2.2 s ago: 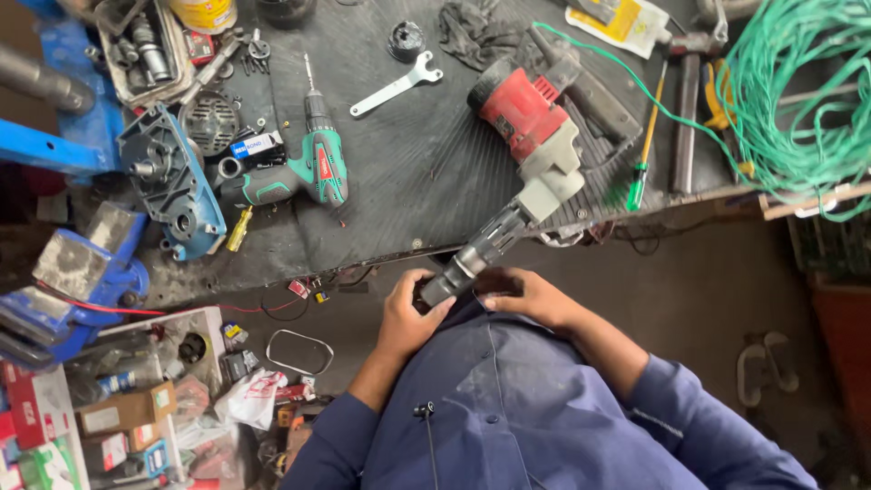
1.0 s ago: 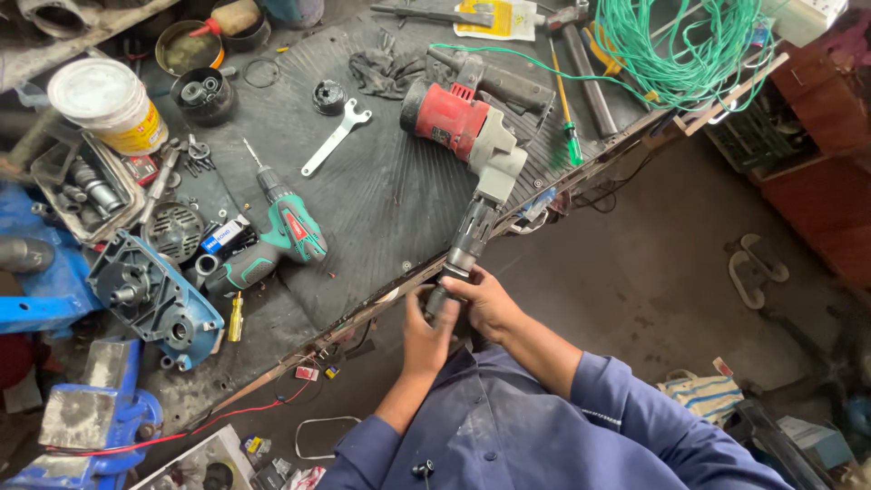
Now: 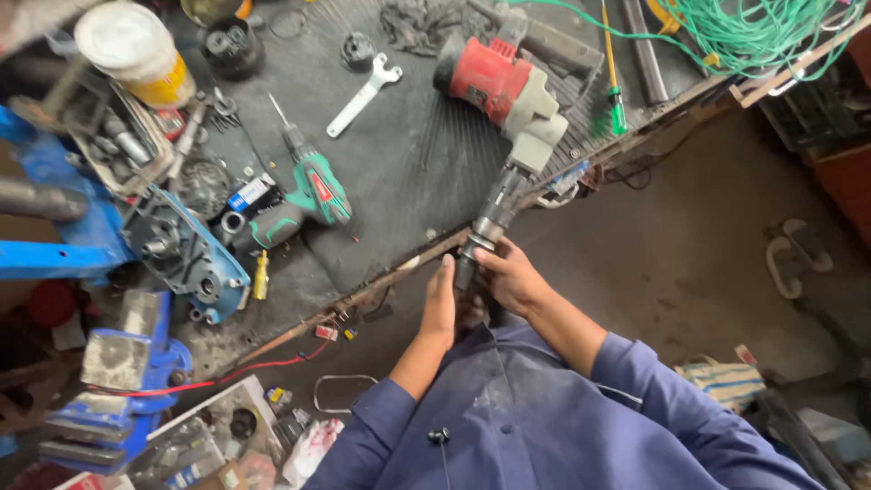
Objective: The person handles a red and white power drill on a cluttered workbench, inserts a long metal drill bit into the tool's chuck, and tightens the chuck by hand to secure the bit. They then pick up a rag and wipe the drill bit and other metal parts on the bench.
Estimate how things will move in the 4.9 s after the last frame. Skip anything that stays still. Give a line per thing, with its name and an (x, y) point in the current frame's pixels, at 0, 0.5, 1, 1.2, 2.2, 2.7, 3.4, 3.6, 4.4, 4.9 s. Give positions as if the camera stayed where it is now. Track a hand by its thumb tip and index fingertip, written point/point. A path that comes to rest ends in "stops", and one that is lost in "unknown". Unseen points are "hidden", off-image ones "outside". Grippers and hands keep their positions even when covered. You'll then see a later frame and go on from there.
red and white rotary hammer drill: (513, 98) (514, 99) (510, 97) (509, 97) (508, 98) (511, 79) stops
cylindrical metal chuck: (468, 265) (463, 268) (463, 270) (462, 267) (463, 271) (466, 272) (397, 125) (391, 121) (422, 143) (454, 109)
green-handled screwdriver with yellow shaft: (612, 82) (612, 82) (612, 82) (612, 82) (612, 82) (612, 82) (612, 82) (612, 82) (633, 58) (560, 89)
left hand: (446, 260)/(469, 274) (471, 274)/(453, 262) (452, 262)/(477, 283) (470, 275)/(455, 268) (445, 266)/(471, 288) (473, 289)/(463, 273) (406, 107)/(380, 93) (419, 130)/(387, 78) (447, 138)/(426, 108) (469, 103)/(455, 73)
right hand: (475, 253)/(472, 237) (470, 252)/(474, 233) (475, 261)/(472, 237) (471, 254)/(475, 230) (476, 266)/(463, 244) (479, 286)/(476, 235) (556, 250)/(551, 236) (567, 244)/(561, 232) (659, 71)/(669, 42) outside/(704, 24)

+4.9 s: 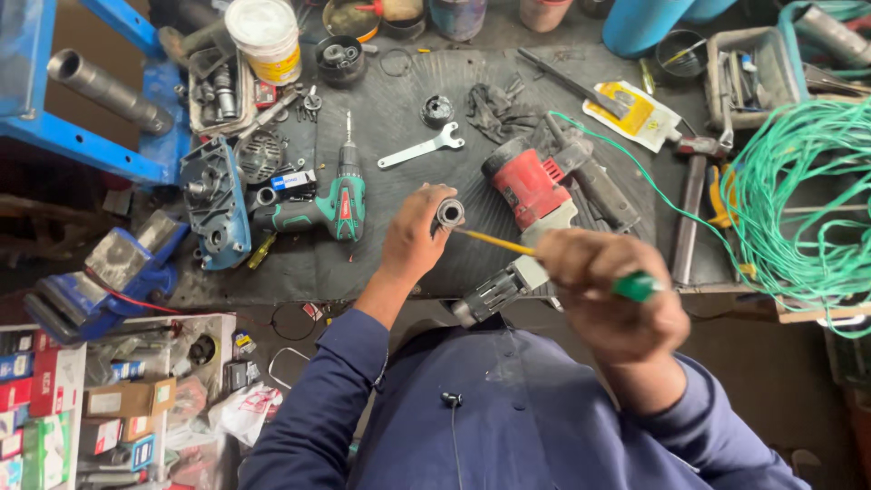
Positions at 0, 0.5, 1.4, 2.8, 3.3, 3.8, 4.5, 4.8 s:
cylindrical metal chuck: (448, 215) (444, 219) hidden hidden (370, 196) stops
green-handled screwdriver with yellow shaft: (531, 252) (482, 236) (434, 214) stops
small metal striker pin: hidden hidden (376, 183) hidden (388, 169) stops
small plastic bag of O-rings: hidden hidden hidden hidden hidden hidden (428, 244) (387, 240)
left hand: (458, 219)/(451, 192) (443, 210)/(443, 182) (371, 196)/(350, 171) unknown
right hand: (661, 313)/(607, 297) (472, 237)/(462, 240) (429, 284)/(396, 253) outside unknown

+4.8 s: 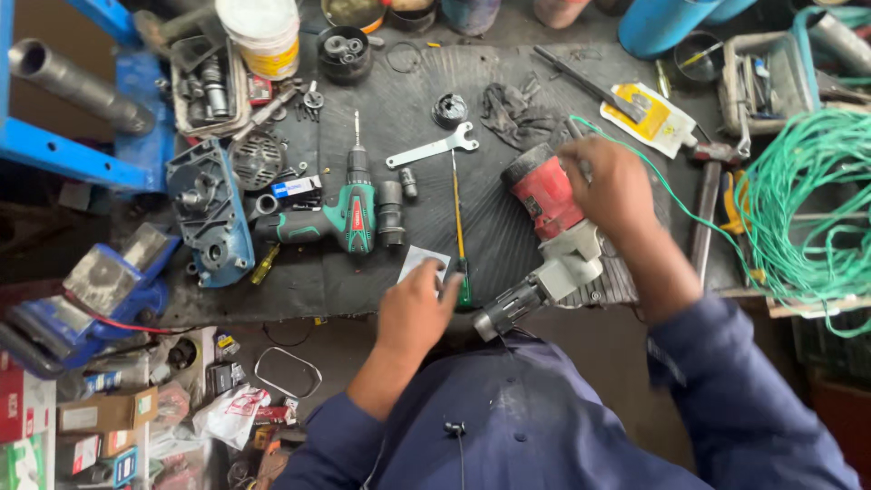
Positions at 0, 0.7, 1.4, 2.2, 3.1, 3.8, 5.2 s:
red and white rotary hammer drill: (561, 225) (561, 225) (561, 225) (561, 225) (599, 248) (628, 232) (621, 244)
green-handled screwdriver with yellow shaft: (460, 238) (452, 237) (428, 348) (334, 198) stops
dark grey rag: (516, 114) (512, 174) (549, 266) (454, 260) (477, 147) stops
light grey rag: (577, 149) (577, 149) (577, 149) (577, 149) (577, 149) (574, 128) (537, 132)
dark slotted cylindrical sleeve: (514, 305) (514, 305) (514, 305) (514, 305) (514, 305) (514, 305) (545, 281)
left hand: (456, 277)/(437, 264) (448, 273)/(441, 260) (368, 390)/(378, 399) (445, 285)/(433, 240) (552, 308)/(549, 252) (578, 151)/(584, 143) (517, 300)/(523, 265)
right hand: (566, 166)/(563, 152) (517, 187)/(522, 172) (563, 220)/(552, 212) (545, 256)/(549, 236) (647, 250)/(680, 232) (676, 276)/(701, 242) (623, 310)/(638, 304)

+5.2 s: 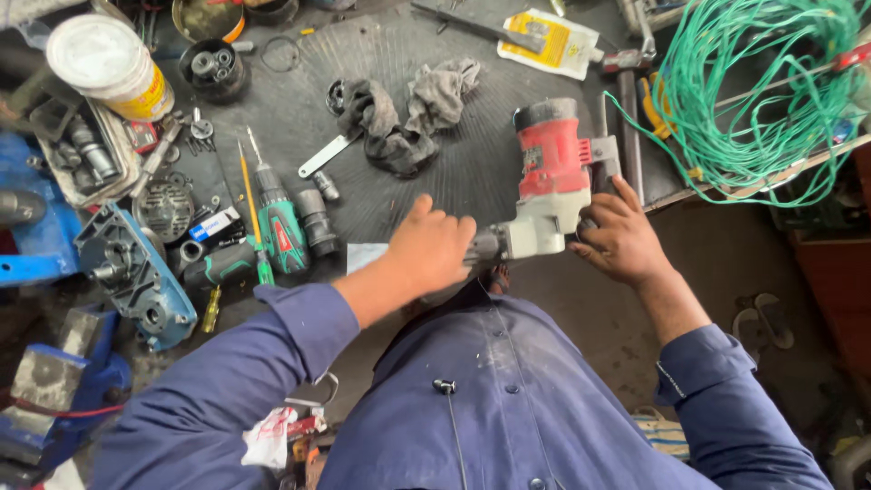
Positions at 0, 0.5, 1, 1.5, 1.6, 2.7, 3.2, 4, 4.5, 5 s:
red and white rotary hammer drill: (553, 184) (553, 181) (559, 180) (557, 184) (557, 182) (534, 150) (548, 144) (540, 139) (528, 157) (526, 157)
small dark metal ring: hidden hidden (436, 261) (432, 265) (432, 263) (367, 188) stops
dark slotted cylindrical sleeve: (483, 246) (464, 238) (464, 238) (464, 238) (464, 238) (479, 225) (477, 241) (455, 233) (454, 258) (443, 261)
left hand: (465, 272)/(459, 236) (395, 251)/(402, 250) (412, 259)/(432, 267) (417, 254)/(432, 256) (417, 257)/(427, 261) (481, 248)/(466, 218) (493, 253)/(477, 259) (456, 265)/(445, 264) (456, 281)/(442, 254) (451, 288)/(447, 279)
right hand: (571, 249)/(584, 238) (566, 239)/(582, 233) (573, 238)/(590, 231) (571, 239)/(588, 232) (571, 239)/(588, 231) (563, 204)/(583, 199) (580, 202)/(594, 195) (574, 203)/(584, 192) (563, 200)/(572, 185) (565, 203)/(569, 189)

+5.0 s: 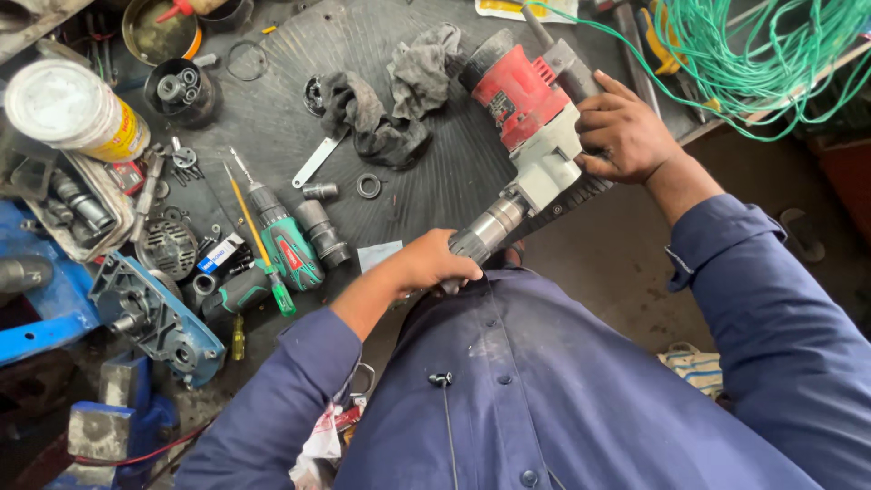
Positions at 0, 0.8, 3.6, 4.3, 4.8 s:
red and white rotary hammer drill: (533, 122) (496, 106) (502, 90) stops
dark slotted cylindrical sleeve: (465, 250) (473, 257) (466, 181) stops
long red T-handle wrench: hidden hidden hidden (471, 300) (501, 297)
left hand: (478, 276)/(472, 265) (481, 277)/(460, 249) (516, 271)/(484, 205) (450, 355)/(447, 322) (487, 368)/(480, 339)
right hand: (582, 163)/(584, 146) (482, 140)/(534, 42) (683, 9)/outside (517, 215)/(515, 230) (518, 220)/(532, 238)

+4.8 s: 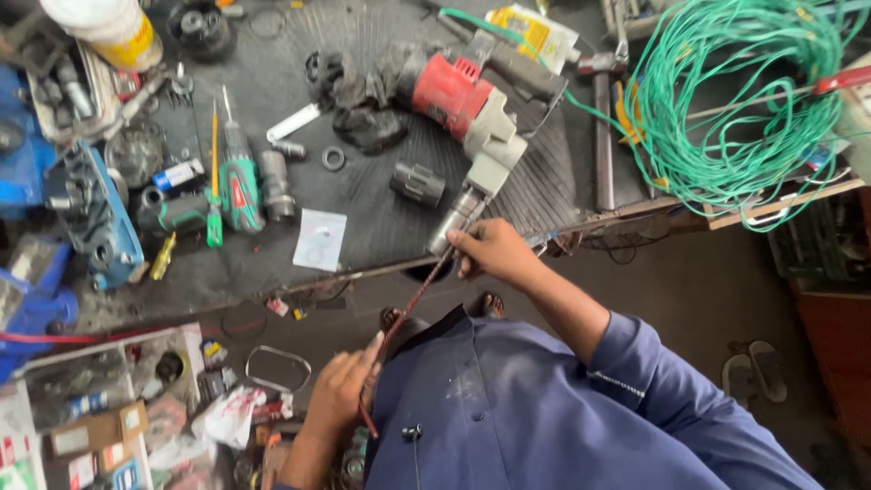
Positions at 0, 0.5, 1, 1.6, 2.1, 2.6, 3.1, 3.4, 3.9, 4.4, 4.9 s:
long red T-handle wrench: (414, 299) (429, 303) (433, 301) (432, 294) (407, 296) (399, 325) (402, 329) (403, 331) (407, 318) stops
left hand: (377, 364)/(379, 331) (397, 373)/(397, 339) (402, 373)/(405, 339) (393, 355)/(397, 331) (349, 324)/(368, 334) (337, 350)/(356, 337) (394, 370)/(366, 351) (353, 371)/(367, 373) (355, 354)/(357, 375) (403, 357)/(382, 332) (409, 339)/(412, 341)
right hand: (452, 232)/(463, 255) (461, 234)/(470, 255) (463, 234)/(470, 253) (481, 78)/(514, 40) (498, 79)/(545, 49) (434, 315)/(405, 307) (426, 318)/(411, 314) (424, 323)/(415, 315) (427, 306)/(411, 297) (405, 295)/(415, 296) (422, 306)/(411, 294)

